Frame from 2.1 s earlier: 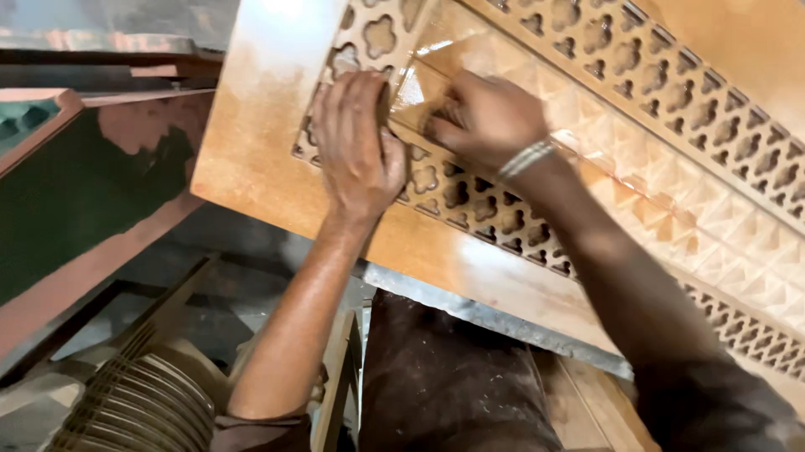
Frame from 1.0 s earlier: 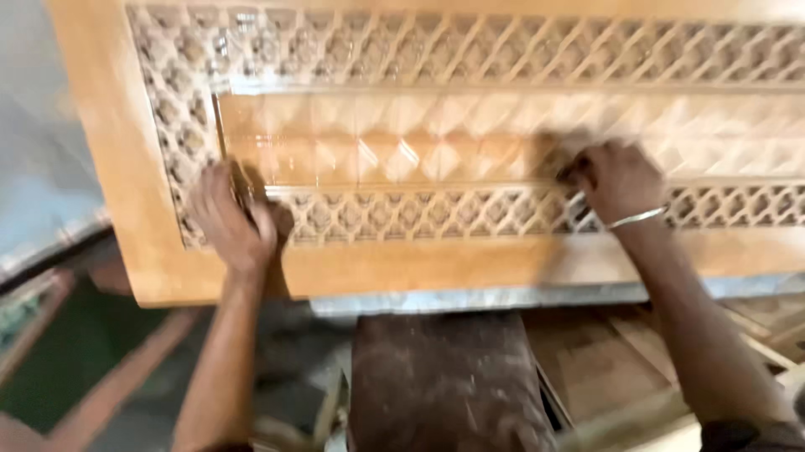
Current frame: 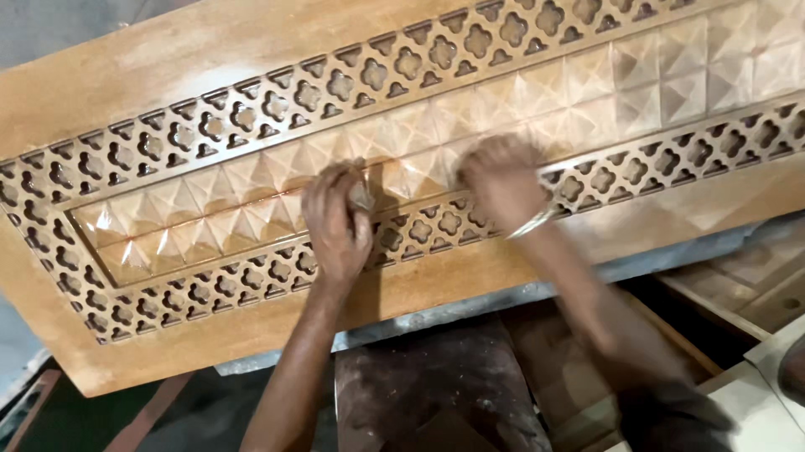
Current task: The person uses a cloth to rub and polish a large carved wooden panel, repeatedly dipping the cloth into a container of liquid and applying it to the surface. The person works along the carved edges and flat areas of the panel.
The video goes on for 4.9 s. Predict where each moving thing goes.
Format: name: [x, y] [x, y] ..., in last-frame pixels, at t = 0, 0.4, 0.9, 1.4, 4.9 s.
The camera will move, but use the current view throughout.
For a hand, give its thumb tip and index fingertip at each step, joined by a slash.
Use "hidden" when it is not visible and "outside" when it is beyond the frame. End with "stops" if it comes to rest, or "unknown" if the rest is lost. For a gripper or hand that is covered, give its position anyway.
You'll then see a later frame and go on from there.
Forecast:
wet brown polishing cloth: [475, 166] [494, 180] [582, 177] [686, 174] hidden
left hand: [358, 203]/[350, 175] [348, 192]/[350, 158] [341, 192]/[345, 163] [403, 191]/[409, 156] [725, 109]/[751, 60]
right hand: [460, 183]/[463, 175] [484, 195]/[473, 183] [378, 222]/[374, 198] [662, 188]/[684, 161] unknown

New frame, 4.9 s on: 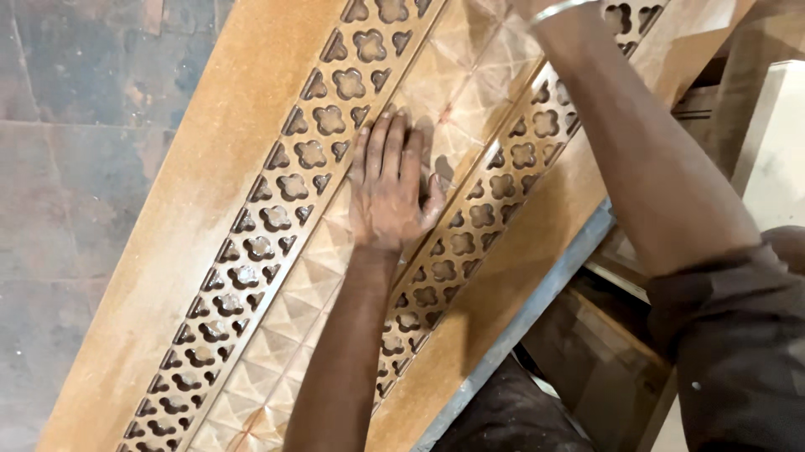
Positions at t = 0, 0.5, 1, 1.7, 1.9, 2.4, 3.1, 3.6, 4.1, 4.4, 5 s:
wet brown polishing cloth: hidden [445, 41] [399, 100] [337, 178] [231, 313] outside outside outside outside outside [167, 451]
left hand: [430, 174]/[415, 125] [426, 174]/[408, 127] [417, 185]/[402, 146] [218, 442]/[186, 433] outside outside outside outside outside outside outside

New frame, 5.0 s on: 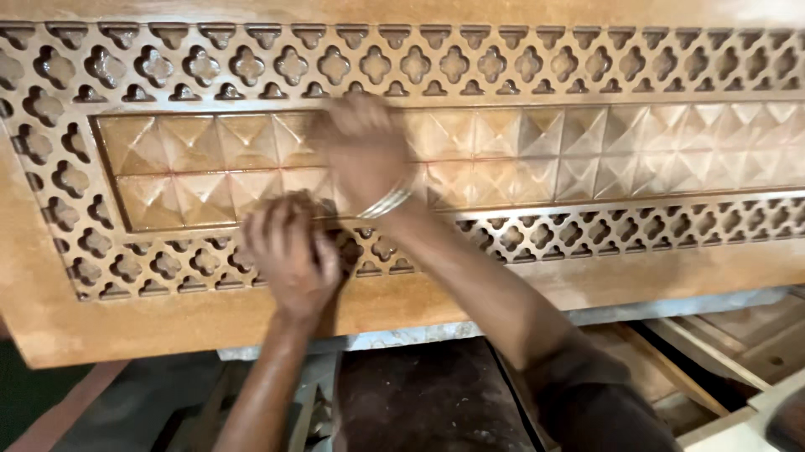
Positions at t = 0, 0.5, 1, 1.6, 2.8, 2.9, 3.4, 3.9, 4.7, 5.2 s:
wet brown polishing cloth: [330, 126] [580, 84] [550, 78] [86, 162] [600, 152] [645, 128] [579, 131] [496, 135] outside outside
left hand: [323, 233]/[307, 210] [322, 226]/[300, 196] [336, 226]/[317, 197] [110, 284]/[61, 271] [384, 157]/[376, 122] [424, 147]/[422, 111] [464, 143]/[469, 103] [460, 143]/[451, 99] [643, 327]/[657, 312] [612, 304]/[623, 289]
right hand: [334, 136]/[326, 125] [572, 93]/[565, 77] [555, 112]/[549, 73] [153, 185]/[76, 152] [609, 180]/[613, 146] [642, 157]/[653, 120] [745, 75]/[758, 61] [513, 163]/[525, 124] outside outside

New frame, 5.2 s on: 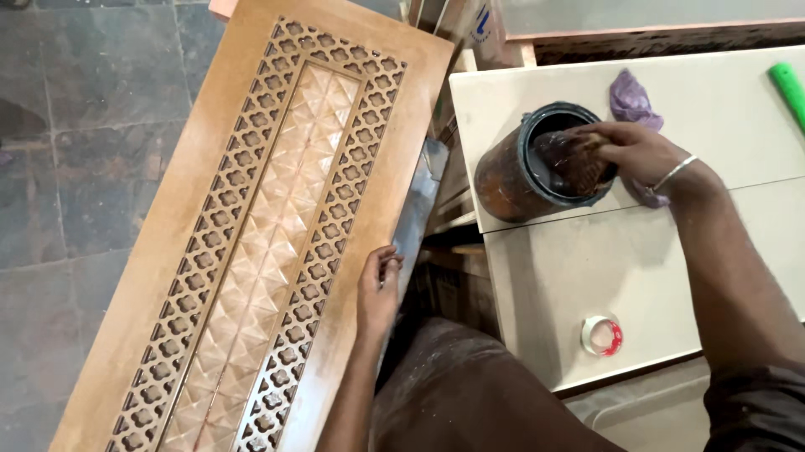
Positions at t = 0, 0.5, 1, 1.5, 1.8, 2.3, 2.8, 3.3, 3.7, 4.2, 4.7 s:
wet brown polishing cloth: [579, 161] [582, 134] [318, 205] [273, 309] [314, 226] [241, 347] [275, 317] [216, 413] [341, 187] [373, 60] [357, 65]
left hand: [397, 262]/[398, 249] [348, 282]/[337, 273] [295, 316]/[276, 309] [261, 342]/[241, 340] [260, 358]/[237, 358] [234, 409]/[204, 415] outside outside [243, 338]/[202, 336] [292, 210]/[276, 193] [311, 146]/[301, 130]
right hand: [596, 152]/[579, 134] [596, 142]/[575, 112] [336, 211]/[312, 211] [283, 312]/[271, 312] [322, 238]/[306, 238] [249, 359]/[235, 357] [293, 319]/[261, 322] [233, 405]/[208, 409] [351, 188]/[332, 192] [378, 64]/[371, 66] [359, 75]/[347, 74]

